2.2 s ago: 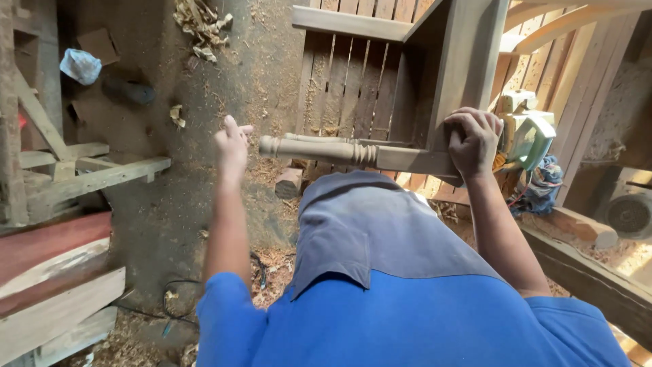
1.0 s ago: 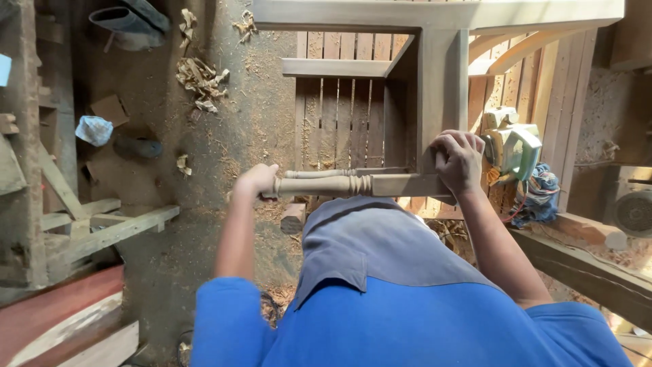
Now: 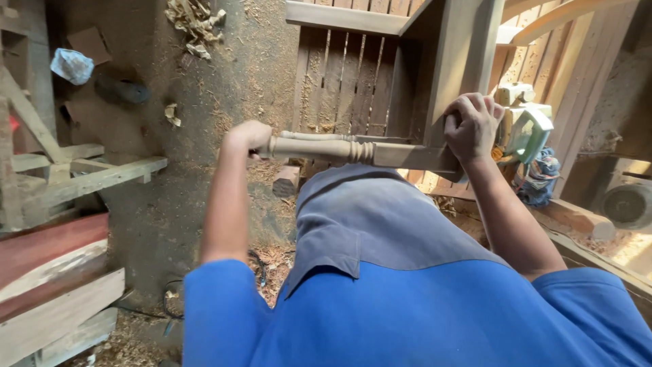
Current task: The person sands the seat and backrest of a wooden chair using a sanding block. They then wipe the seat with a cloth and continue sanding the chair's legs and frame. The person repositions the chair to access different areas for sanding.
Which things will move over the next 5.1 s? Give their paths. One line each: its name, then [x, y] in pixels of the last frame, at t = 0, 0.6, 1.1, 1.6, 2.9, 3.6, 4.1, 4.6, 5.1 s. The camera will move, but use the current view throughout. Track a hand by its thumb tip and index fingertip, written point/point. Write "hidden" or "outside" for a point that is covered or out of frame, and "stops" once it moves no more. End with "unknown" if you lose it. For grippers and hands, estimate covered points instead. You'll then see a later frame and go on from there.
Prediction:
small folded piece of sandpaper: [261, 151] [262, 145] [261, 148] [269, 144] hidden hidden [364, 149] hidden hidden
left hand: [268, 145]/[265, 157] [277, 153]/[272, 158] [281, 139]/[274, 153] [284, 105]/[275, 120] [289, 158]/[286, 133] [328, 154]/[329, 141] [358, 171]/[356, 155] [306, 160]/[302, 128] [279, 145]/[289, 133]

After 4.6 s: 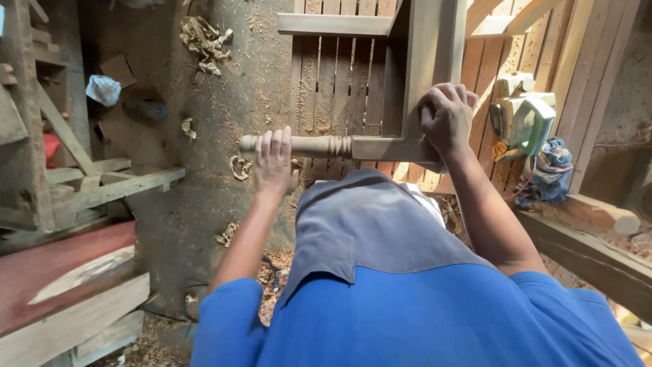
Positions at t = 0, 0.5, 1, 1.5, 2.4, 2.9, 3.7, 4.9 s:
small folded piece of sandpaper: hidden hidden hidden hidden hidden hidden [347, 145] [432, 120]
left hand: [293, 162]/[285, 131] [266, 149]/[275, 136] [270, 149]/[271, 140] [304, 171]/[303, 135] [314, 153]/[302, 141] [273, 143]/[272, 140] [362, 166]/[350, 137] [302, 115]/[297, 110]
right hand: [425, 109]/[424, 108] [425, 106]/[424, 105] [424, 106]/[424, 106] [426, 102]/[425, 104] [427, 103]/[426, 105] [426, 104]/[425, 105] [441, 91]/[437, 85] [426, 126]/[428, 105]

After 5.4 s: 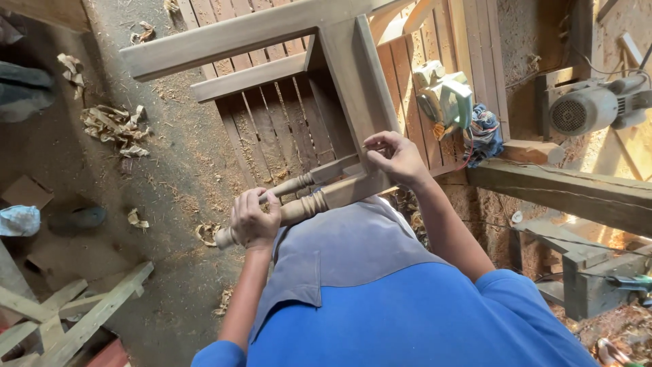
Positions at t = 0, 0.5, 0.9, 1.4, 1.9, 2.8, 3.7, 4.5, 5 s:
small folded piece of sandpaper: [381, 150] [368, 164] [338, 93] [343, 100] [346, 111] [349, 108] [365, 139] [322, 35] [352, 121]
right hand: [371, 155]/[365, 143] [361, 167]/[367, 159] [332, 99]/[343, 96] [340, 104]/[341, 104] [342, 110]/[341, 115] [343, 106]/[351, 112] [356, 133]/[369, 139] [315, 38]/[329, 39] [347, 116]/[361, 116]

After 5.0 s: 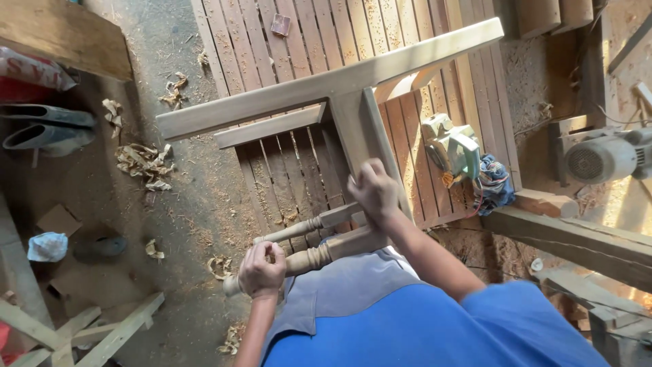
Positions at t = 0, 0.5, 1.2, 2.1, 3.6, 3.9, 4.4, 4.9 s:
small folded piece of sandpaper: [354, 182] [360, 198] [368, 220] [338, 126] [372, 101] hidden hidden hidden
right hand: [350, 177]/[362, 179] [353, 191]/[360, 190] [360, 215]/[370, 219] [333, 124]/[340, 124] [362, 112]/[378, 87] [376, 156]/[387, 129] [377, 146]/[385, 131] [386, 166]/[394, 143]

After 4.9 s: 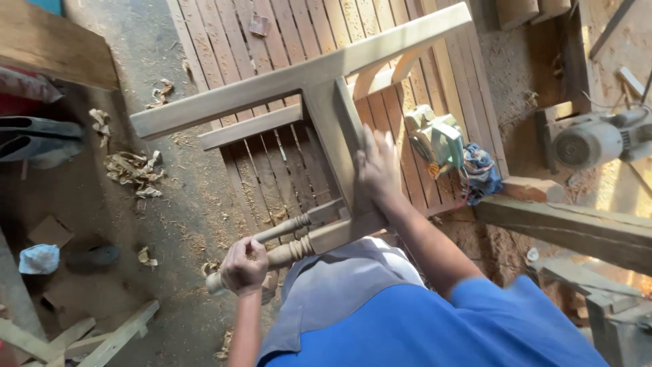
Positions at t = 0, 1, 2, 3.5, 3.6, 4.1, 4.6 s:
small folded piece of sandpaper: hidden hidden [343, 142] hidden hidden hidden [279, 99]
left hand: [252, 241]/[252, 242] [370, 204]/[364, 169] [352, 157]/[338, 132] [253, 109]/[243, 92] [247, 113]/[237, 98] [271, 107]/[265, 89] [287, 97]/[275, 88]
right hand: [359, 151]/[366, 127] [376, 158]/[388, 136] [368, 162]/[382, 138] [365, 164]/[376, 142] [366, 165]/[376, 143] [364, 164]/[368, 142] [360, 164]/[365, 140]

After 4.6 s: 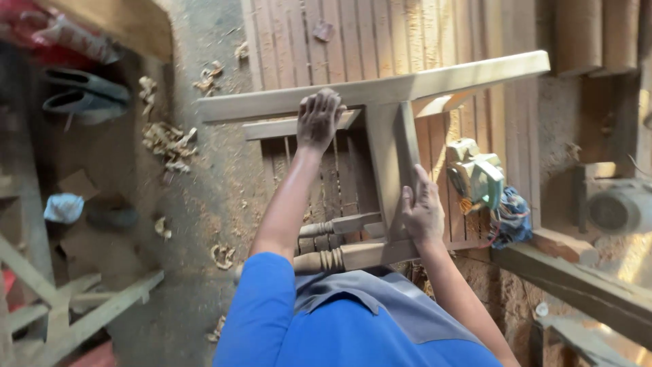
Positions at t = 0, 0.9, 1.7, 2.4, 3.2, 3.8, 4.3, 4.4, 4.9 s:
small folded piece of sandpaper: [338, 108] [209, 111] [209, 114] [220, 113] [308, 99] [309, 95] [284, 103] [280, 105] hidden
left hand: [347, 108]/[337, 97] [201, 104]/[192, 96] [205, 108]/[197, 99] [228, 127]/[216, 105] [312, 115]/[314, 95] [310, 112]/[312, 94] [244, 117]/[238, 100] [270, 119]/[271, 99] [329, 109]/[330, 92]

